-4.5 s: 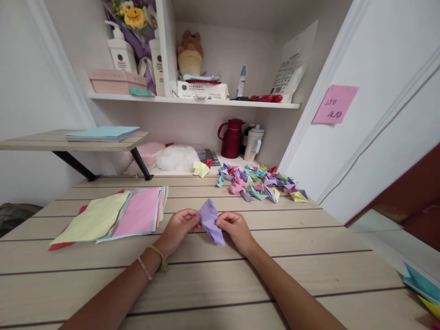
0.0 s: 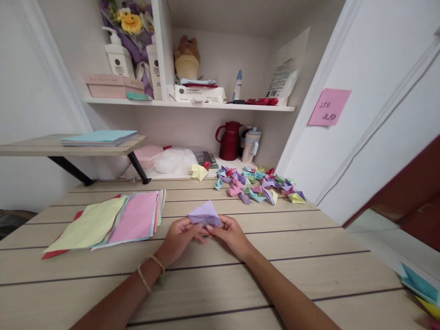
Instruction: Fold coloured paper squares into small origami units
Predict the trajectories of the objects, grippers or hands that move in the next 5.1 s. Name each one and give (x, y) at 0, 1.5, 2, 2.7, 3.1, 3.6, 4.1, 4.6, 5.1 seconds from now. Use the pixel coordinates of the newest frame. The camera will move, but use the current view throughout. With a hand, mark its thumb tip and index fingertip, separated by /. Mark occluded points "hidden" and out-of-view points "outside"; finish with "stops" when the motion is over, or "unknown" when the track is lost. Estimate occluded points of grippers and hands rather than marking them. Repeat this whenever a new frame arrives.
purple origami paper: (206, 215) (204, 216) (202, 218) (200, 223) (201, 223) (205, 225) (208, 229) (208, 226) (203, 224)
left hand: (204, 229)/(207, 226) (200, 221)/(195, 222) (203, 225)/(202, 217) (202, 224)/(203, 226) (205, 230)/(206, 229) (202, 224)/(200, 221) (204, 228)/(204, 227) (205, 228)/(205, 221) (199, 222)/(198, 222)
right hand: (209, 229)/(206, 225) (214, 222)/(215, 218) (213, 222)/(209, 217) (210, 227)/(205, 220) (211, 231)/(202, 221) (212, 228)/(205, 221) (210, 229)/(205, 225) (216, 227)/(207, 217) (211, 227)/(208, 222)

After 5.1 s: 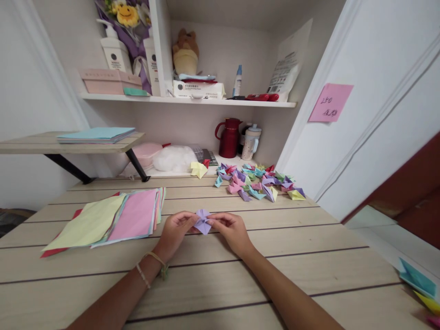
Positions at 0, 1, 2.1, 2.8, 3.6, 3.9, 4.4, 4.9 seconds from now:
left hand: (198, 220)/(198, 219) (203, 228)/(201, 217) (201, 224)/(201, 217) (200, 221)/(200, 217) (204, 224)/(205, 224) (202, 223)/(204, 220) (202, 224)/(206, 227) (201, 223)/(204, 227)

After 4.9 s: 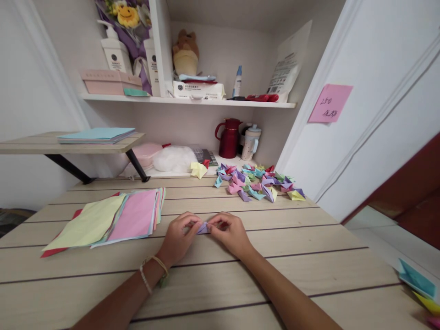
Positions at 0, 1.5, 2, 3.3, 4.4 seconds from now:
purple origami paper: (203, 227) (205, 219) (198, 220) hidden hidden
pale yellow origami paper: (89, 222) (89, 222) (89, 222) (89, 222) (205, 205)
left hand: (201, 223)/(203, 227) (198, 217)/(199, 210) (202, 223)/(202, 221) (199, 215)/(200, 213) (196, 219)/(180, 195)
right hand: (210, 227)/(208, 227) (210, 224)/(209, 224) (207, 228)/(207, 216) (166, 225)/(160, 212) (222, 219)/(221, 222)

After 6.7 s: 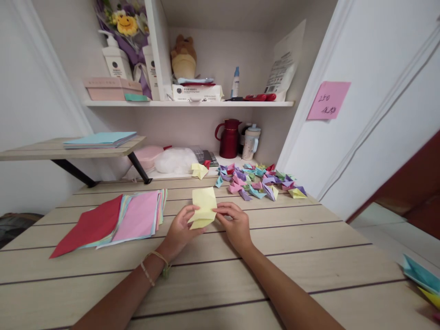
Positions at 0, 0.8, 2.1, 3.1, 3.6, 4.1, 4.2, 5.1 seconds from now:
pale yellow origami paper: (203, 207) (210, 204) (203, 233) (203, 212) (203, 211) (207, 205) (206, 207) (208, 222)
left hand: (206, 229)/(199, 209) (199, 217)/(187, 210) (198, 217)/(189, 201) (196, 216)/(193, 209) (201, 223)/(199, 215) (199, 218)/(197, 214) (199, 217)/(196, 208) (204, 226)/(205, 216)
right hand: (217, 214)/(213, 210) (212, 215)/(216, 206) (211, 219)/(212, 202) (210, 224)/(210, 215) (210, 229)/(208, 215) (217, 211)/(215, 206) (216, 211)/(215, 201) (206, 222)/(205, 205)

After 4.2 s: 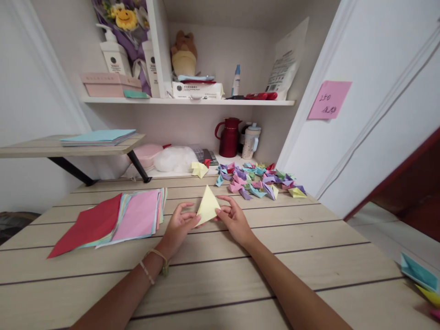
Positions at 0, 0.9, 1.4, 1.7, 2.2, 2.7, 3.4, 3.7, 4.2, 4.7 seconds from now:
pale yellow origami paper: (208, 206) (210, 221) (202, 220) (193, 217) (207, 222) (208, 219) (208, 218) (206, 219) (209, 220) (208, 226)
left hand: (200, 216)/(197, 207) (206, 225)/(206, 216) (202, 221)/(202, 216) (196, 220)/(193, 208) (199, 225)/(204, 215) (201, 220)/(201, 217) (200, 216)/(199, 216) (198, 216)/(198, 213) (208, 235)/(207, 213) (202, 218)/(201, 216)
right hand: (218, 210)/(216, 200) (207, 221)/(206, 205) (208, 227)/(206, 202) (203, 232)/(198, 208) (214, 218)/(213, 211) (217, 220)/(214, 214) (218, 213)/(215, 210) (215, 216)/(215, 215) (214, 224)/(212, 212) (211, 225)/(211, 218)

